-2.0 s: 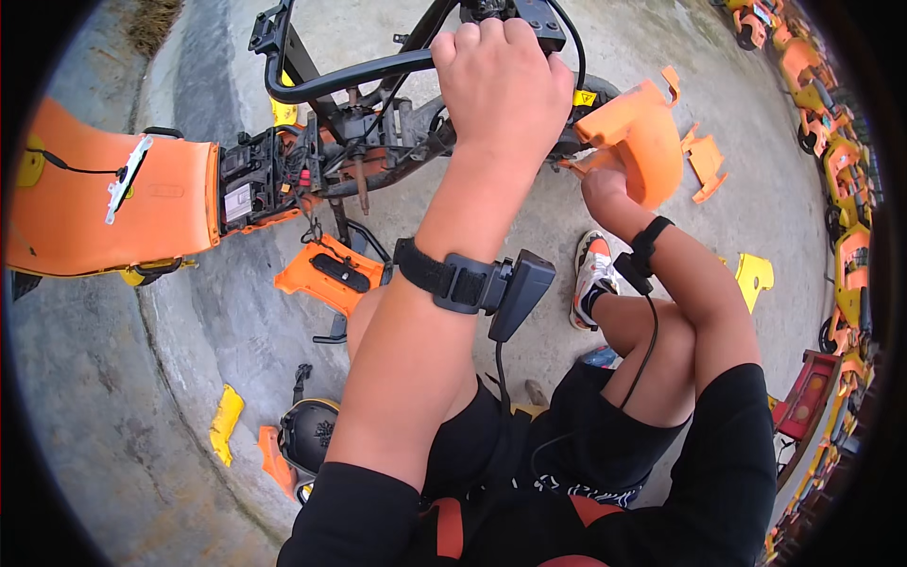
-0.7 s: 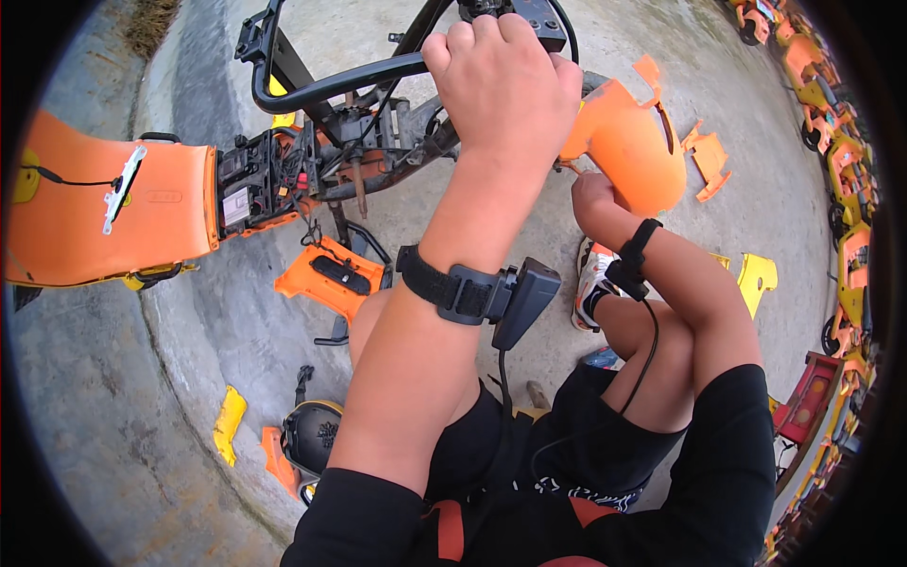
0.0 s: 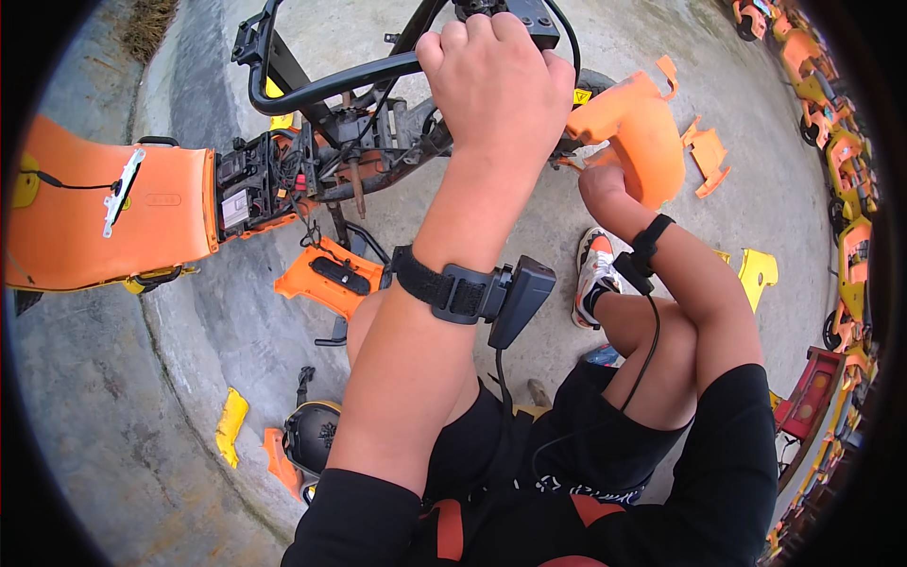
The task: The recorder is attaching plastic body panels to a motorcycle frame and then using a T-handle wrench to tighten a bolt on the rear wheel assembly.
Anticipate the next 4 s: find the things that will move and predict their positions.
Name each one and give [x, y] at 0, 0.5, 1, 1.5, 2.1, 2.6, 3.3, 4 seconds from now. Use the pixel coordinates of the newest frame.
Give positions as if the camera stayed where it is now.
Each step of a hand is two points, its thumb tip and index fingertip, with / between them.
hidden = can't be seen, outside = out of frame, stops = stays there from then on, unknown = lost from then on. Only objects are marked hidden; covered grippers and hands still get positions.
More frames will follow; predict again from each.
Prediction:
orange curved plastic fairing with red reflector: [645, 139] [624, 152] [644, 137] [642, 145] [646, 140] [640, 143] [658, 146] [649, 140]

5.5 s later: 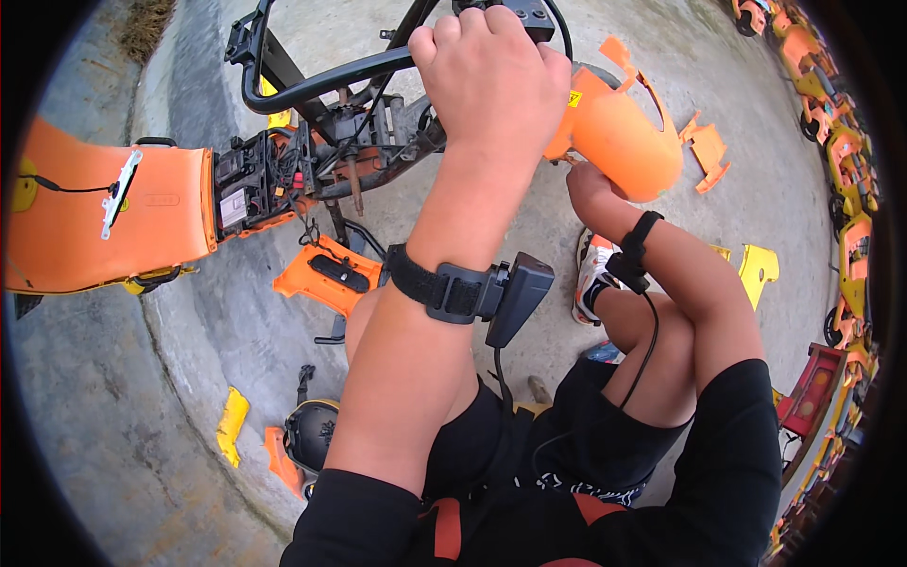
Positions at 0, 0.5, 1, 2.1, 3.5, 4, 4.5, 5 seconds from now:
orange curved plastic fairing with red reflector: [624, 139] [660, 142] [634, 131] [660, 145] [643, 146] [648, 139] [665, 152] [642, 162]
left hand: [541, 49]/[504, 40] [543, 48]/[506, 36] [545, 50]/[506, 39] [542, 47]/[508, 37] [548, 54]/[518, 46] [542, 63]/[512, 51] [521, 62]/[488, 39] [510, 66]/[476, 39]
right hand: [587, 190]/[588, 183] [600, 185]/[598, 179] [590, 185]/[589, 178] [599, 184]/[599, 178] [697, 75]/[696, 81] [663, 101]/[655, 114] [542, 174]/[577, 120] [544, 208]/[551, 149]

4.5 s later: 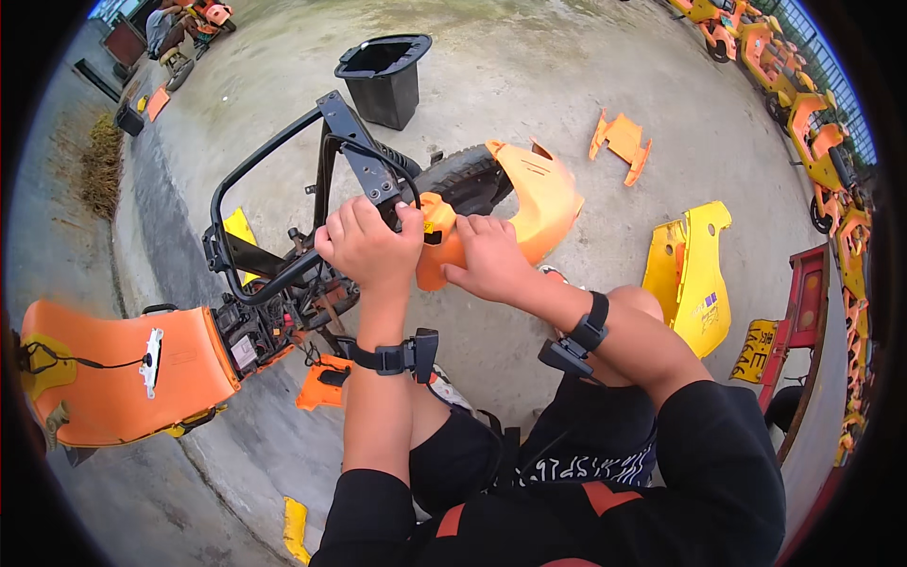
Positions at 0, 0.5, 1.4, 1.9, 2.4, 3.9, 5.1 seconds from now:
orange curved plastic fairing with red reflector: [539, 207] [535, 214] [528, 223] [528, 248] [531, 248] [480, 268] [460, 299]
right hand: [455, 266]/[466, 212] [466, 290]/[453, 245] [465, 328]/[434, 290] [480, 336]/[451, 305] [471, 348]/[443, 323] [496, 352]/[488, 342] [483, 243]/[474, 262]

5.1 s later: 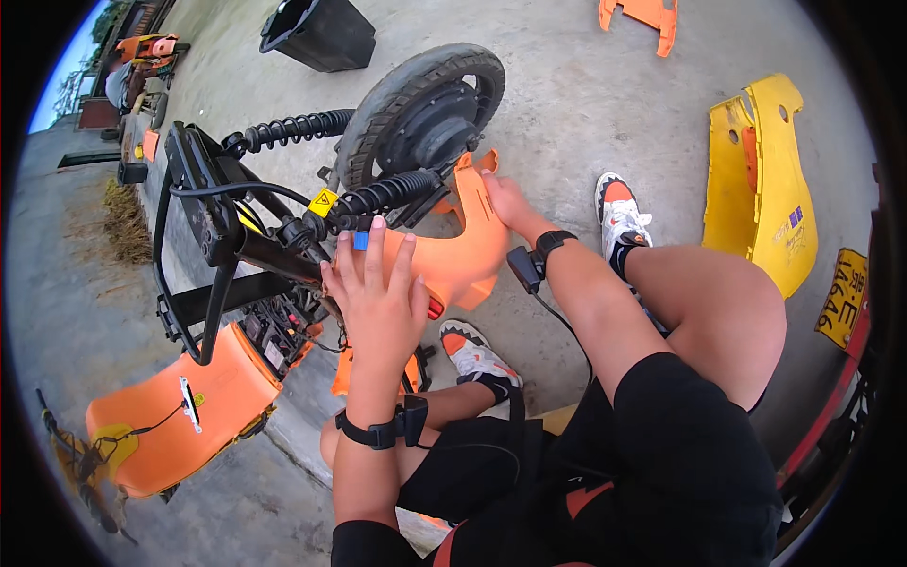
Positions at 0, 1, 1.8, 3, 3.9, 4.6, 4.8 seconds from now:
orange curved plastic fairing with red reflector: [461, 255] [515, 173] [523, 171] [500, 171] [505, 152] [516, 116] [480, 148]
left hand: [416, 281]/[410, 240] [546, 344]/[552, 303] [523, 328]/[528, 289] [496, 295]/[486, 266] [455, 104]/[417, 99] [443, 164]/[428, 157] [433, 214]/[386, 175]
right hand: [484, 171]/[483, 194] [511, 167]/[532, 141] [544, 90]/[546, 45] [530, 109]/[499, 96] [482, 101]/[429, 68] [530, 40]/[521, 60] [482, 85]/[515, 112]

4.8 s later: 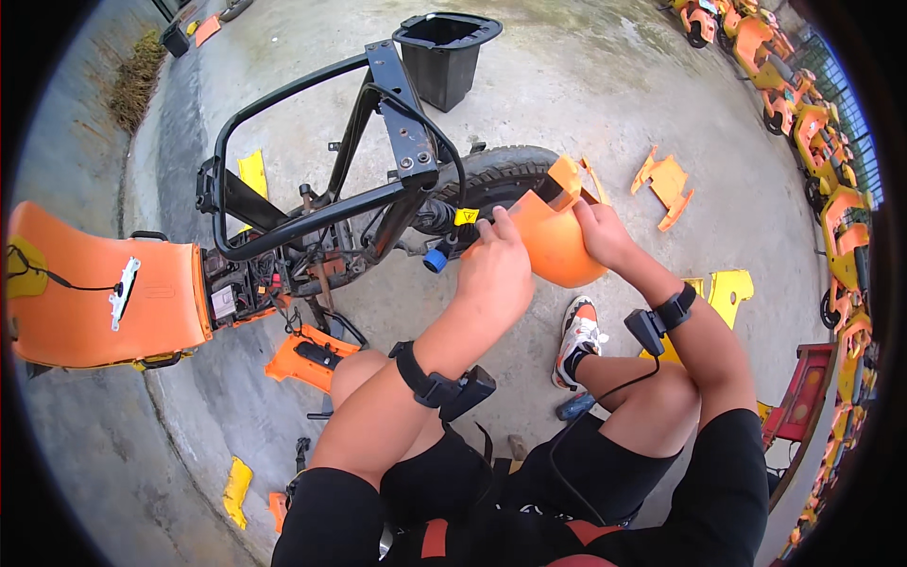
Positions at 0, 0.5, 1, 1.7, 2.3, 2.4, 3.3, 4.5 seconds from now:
orange curved plastic fairing with red reflector: [556, 235] [575, 235] [562, 276] [537, 237] [539, 229] [527, 227] [496, 271] [475, 294]
left hand: [508, 260]/[491, 215] [505, 248]/[481, 246] [520, 264]/[504, 244] [506, 224]/[465, 208] [532, 208]/[501, 207] [522, 212]/[494, 210] [465, 245]/[433, 233] [526, 275]/[510, 244]
right hand: [577, 198]/[575, 225] [482, 297]/[491, 289] [430, 349]/[433, 340] [443, 346]/[440, 331] [519, 380]/[508, 368] [565, 328]/[563, 317] [535, 181]/[506, 201] [535, 217]/[530, 235]

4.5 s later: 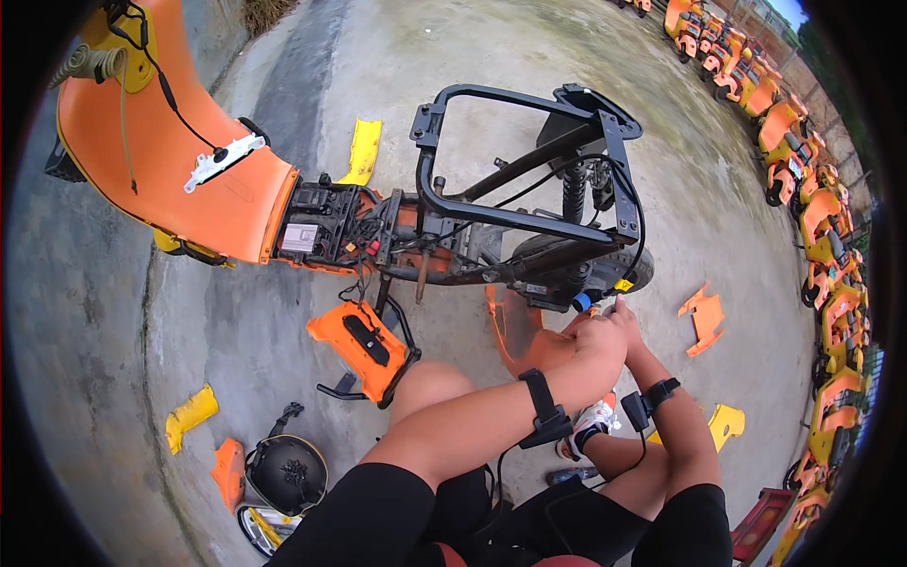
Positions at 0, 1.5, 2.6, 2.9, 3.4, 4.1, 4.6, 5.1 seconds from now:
orange curved plastic fairing with red reflector: [541, 344] [530, 355] [575, 346] [588, 336] [591, 344] [569, 347] [575, 344] [565, 336]
left hand: [603, 344]/[599, 315] [492, 317]/[488, 308] [619, 396]/[619, 372] [598, 385]/[600, 357] [594, 425]/[604, 387] [585, 425]/[595, 392] [581, 431]/[590, 400] [584, 448]/[604, 408]
right hand: [611, 302]/[599, 315] [581, 324]/[570, 337] [604, 322]/[607, 337] [609, 320]/[619, 333] [612, 315]/[617, 328] [604, 323]/[597, 337] [603, 325]/[606, 328] [597, 327]/[592, 342]

